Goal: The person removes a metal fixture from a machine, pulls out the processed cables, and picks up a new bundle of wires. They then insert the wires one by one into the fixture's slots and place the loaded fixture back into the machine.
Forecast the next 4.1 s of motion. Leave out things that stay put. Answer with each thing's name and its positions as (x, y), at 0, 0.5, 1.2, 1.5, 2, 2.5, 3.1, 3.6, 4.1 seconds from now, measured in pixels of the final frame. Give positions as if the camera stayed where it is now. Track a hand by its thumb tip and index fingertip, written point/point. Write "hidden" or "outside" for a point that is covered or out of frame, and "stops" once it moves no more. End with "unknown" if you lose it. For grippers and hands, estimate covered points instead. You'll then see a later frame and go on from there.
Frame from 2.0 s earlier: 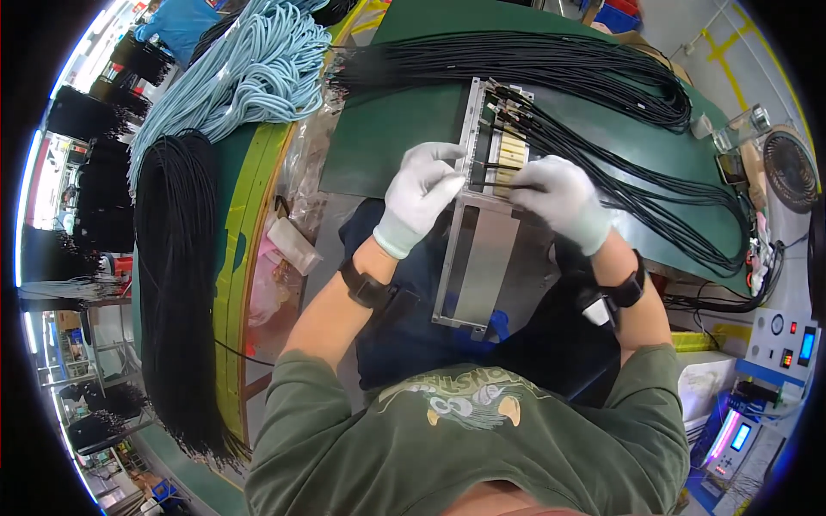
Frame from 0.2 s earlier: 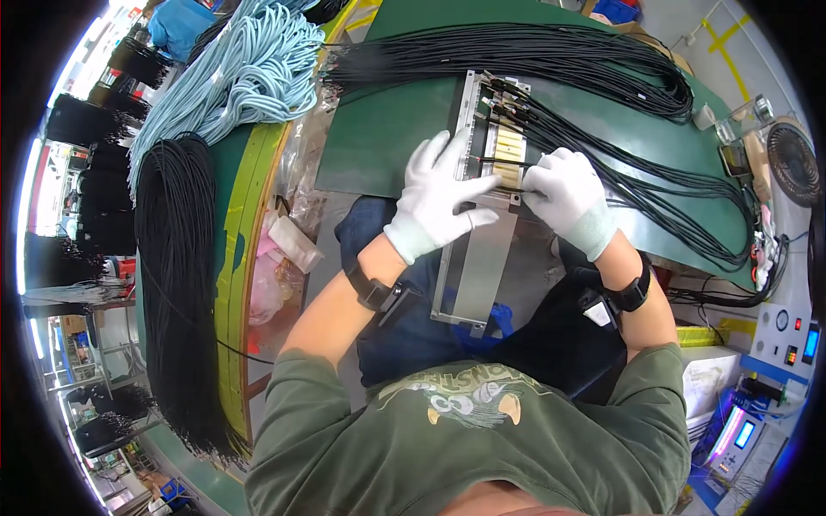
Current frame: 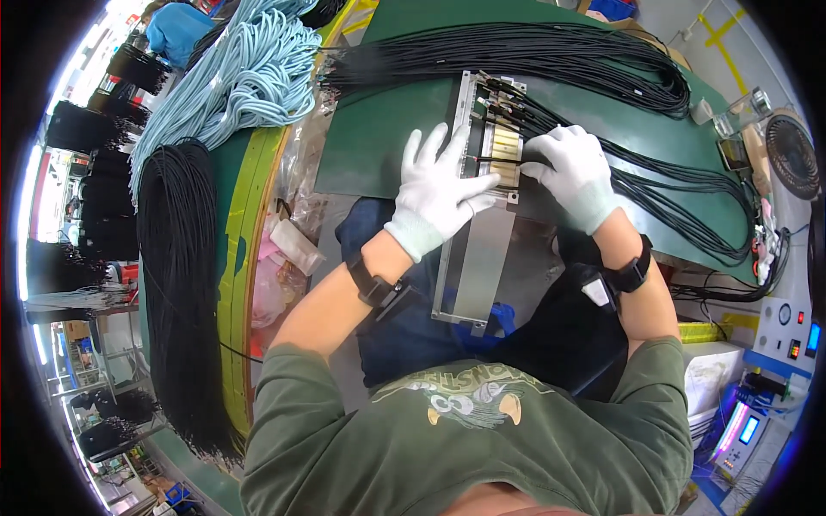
black cable: (506, 161) (501, 173) (501, 166) (502, 171) (511, 178) (507, 178) stops
black cable: hidden hidden hidden hidden hidden (509, 127) (503, 157) (503, 163) (504, 167)
left hand: (490, 208)/(493, 176) (472, 181)/(466, 172) (447, 160)/(443, 154) (445, 162)/(444, 155) (494, 198)/(495, 170) (487, 181)/(482, 162) (452, 157)/(450, 154) (443, 150)/(443, 143) (447, 153)/(447, 145)
right hand: (527, 171)/(531, 161) (519, 179)/(523, 170) (539, 171)/(541, 167) (541, 173)/(544, 171) (536, 177)/(540, 174) (545, 144)/(552, 139) (522, 173)/(523, 163) (536, 169)/(542, 167) (537, 170)/(543, 168)

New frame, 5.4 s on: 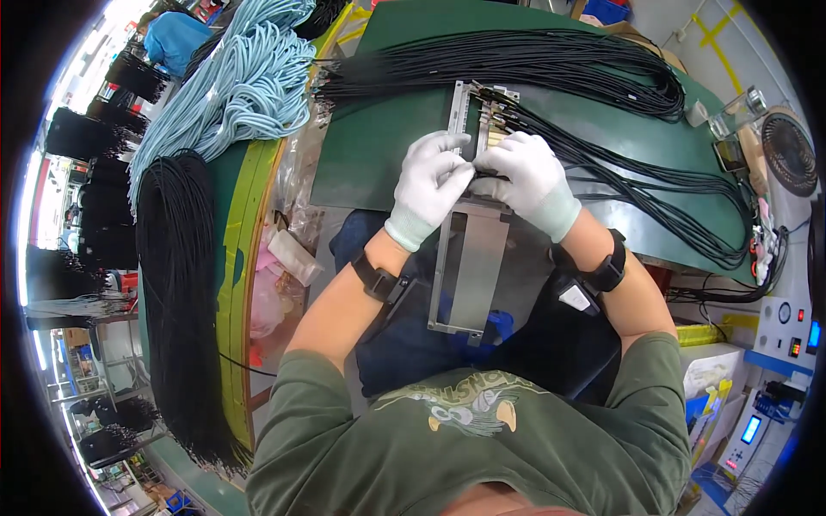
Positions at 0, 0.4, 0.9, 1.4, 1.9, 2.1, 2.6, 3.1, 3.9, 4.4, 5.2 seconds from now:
black cable: (488, 172) (496, 162) (498, 164) (507, 173) (502, 171) stops
black cable: hidden hidden hidden (512, 129) (493, 161) (497, 152) (499, 159) (510, 162) hidden hidden hidden
black cable: hidden hidden hidden hidden hidden hidden hidden (518, 119) (495, 153) (494, 151) hidden
left hand: (467, 171)/(464, 169) (443, 154)/(442, 153) (447, 154)/(444, 149) (491, 184)/(492, 164) (469, 155)/(465, 154) (450, 144)/(445, 143) (466, 154)/(463, 142) (489, 168)/(486, 155) (487, 151)/(474, 151) (445, 133)/(438, 133) (491, 171)/(491, 150)
right hand: (483, 183)/(485, 167) (525, 167)/(525, 159) (531, 166)/(532, 161) (539, 143)/(543, 136) (506, 167)/(505, 159) (528, 159)/(526, 154) (527, 165)/(526, 159) (541, 130)/(546, 124) (499, 164)/(508, 152) (520, 148)/(521, 142) (528, 143)/(531, 137)

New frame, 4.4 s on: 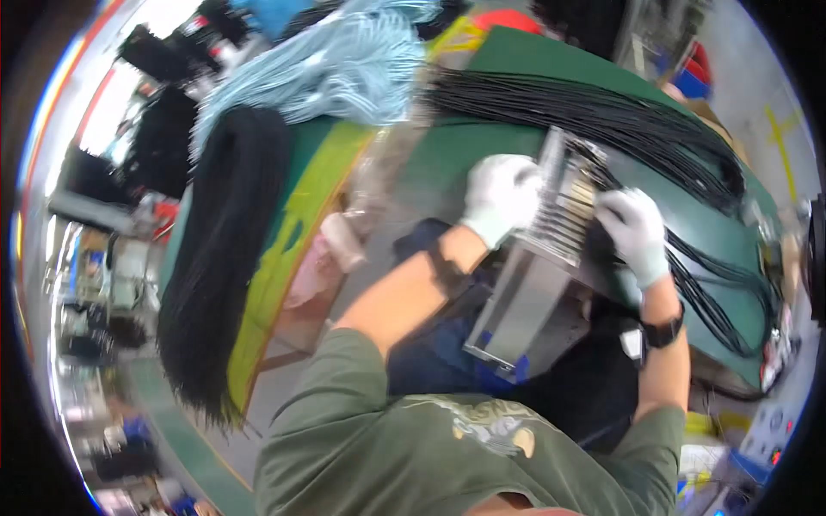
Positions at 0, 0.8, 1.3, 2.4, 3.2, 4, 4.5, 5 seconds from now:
black cable: (574, 206) hidden hidden (607, 223) stops
black cable: hidden hidden (594, 209) (601, 204) (608, 211) (607, 219) stops
black cable: hidden hidden hidden hidden (596, 180) (580, 194) (582, 195) (593, 200)
left hand: (536, 176)/(529, 174) (565, 223)/(570, 204) (567, 198)/(557, 192) (539, 176)/(535, 174) (564, 205)/(566, 192) (541, 174)/(536, 170) (542, 174)/(541, 170) (580, 219)/(581, 200)
right hand: (598, 211)/(600, 205) (604, 207)/(608, 203) (595, 210)/(601, 205) (600, 206)/(603, 203) (610, 198)/(615, 194) (599, 201)/(601, 198) (602, 203)/(604, 201) (608, 202)/(613, 195)

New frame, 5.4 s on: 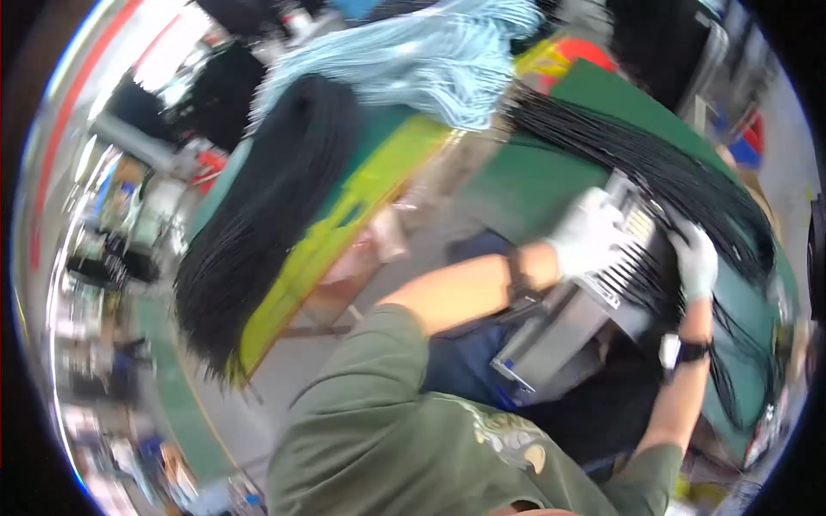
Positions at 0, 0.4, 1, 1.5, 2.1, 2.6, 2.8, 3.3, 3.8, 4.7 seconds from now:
black cable: hidden (654, 211) (638, 233) (630, 231) (634, 240) (638, 245) (637, 247) (629, 242) stops
black cable: hidden hidden hidden hidden hidden hidden hidden (653, 206) (647, 212) (630, 231)
left hand: (617, 257)/(624, 246) (606, 260)/(619, 246) (612, 222)/(606, 217) (609, 217)/(605, 213) (594, 205)/(593, 200) (614, 237)/(620, 222) (612, 254)/(622, 238) (608, 225)/(612, 216) (607, 202)/(604, 199) (595, 202)/(591, 195)
right hand: (673, 235)/(678, 223) (657, 232)/(665, 228) (649, 244)/(656, 242) (632, 241)/(634, 233) (651, 256)/(655, 255) (645, 256)/(650, 255) (656, 236)/(662, 234) (671, 229)/(675, 228) (671, 235)/(674, 229) (652, 241)/(652, 240)

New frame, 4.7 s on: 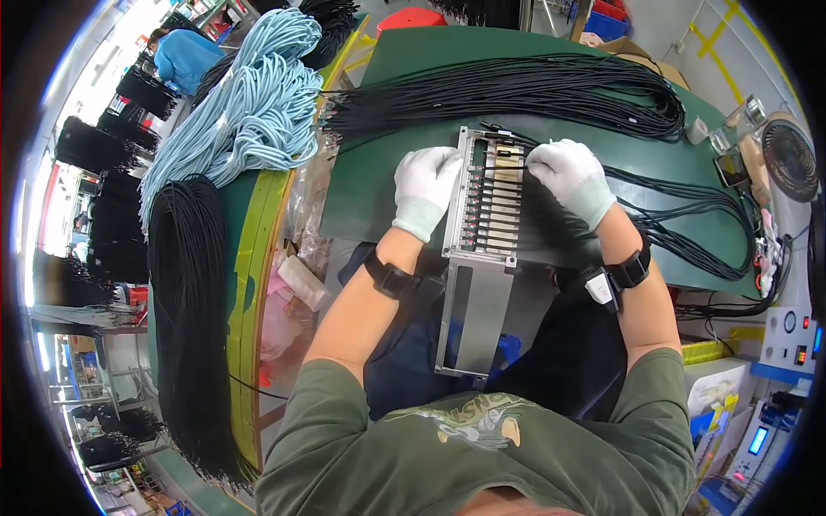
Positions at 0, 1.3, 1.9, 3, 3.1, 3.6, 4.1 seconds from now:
black cable: hidden hidden hidden (522, 137) (512, 138) (502, 163) (489, 157)
left hand: (456, 160)/(451, 156) (484, 164)/(478, 163) (458, 152)/(453, 147) (487, 162)/(481, 147) (476, 149)/(469, 142) (482, 158)/(476, 153) (474, 157)/(471, 154)
right hand: (533, 165)/(535, 163) (510, 174)/(513, 166) (532, 158)/(535, 157) (549, 136)/(554, 133) (544, 143)/(549, 140) (511, 168)/(514, 159) (498, 162)/(497, 151)

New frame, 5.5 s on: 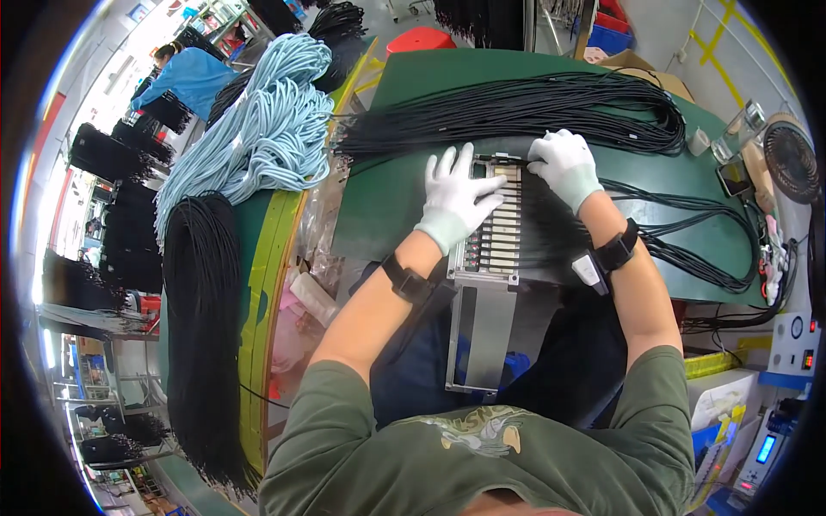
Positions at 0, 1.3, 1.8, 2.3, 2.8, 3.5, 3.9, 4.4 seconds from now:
black cable: (511, 159) (501, 161) (504, 166) (509, 176) (503, 178) stops
black cable: hidden hidden hidden hidden (512, 161) (496, 165) (491, 171) (495, 161)
left hand: (495, 200)/(497, 177) (453, 167)/(451, 163) (455, 164)/(456, 159) (494, 194)/(496, 173) (478, 180)/(475, 166) (477, 172)/(474, 175) (478, 176)/(479, 181) (451, 164)/(453, 168)
right hand: (535, 158)/(539, 154) (521, 167)/(526, 165) (525, 166)/(529, 163) (519, 165)/(528, 160) (522, 169)/(528, 162) (500, 175)/(506, 164) (492, 187)/(496, 176) (520, 169)/(521, 164)

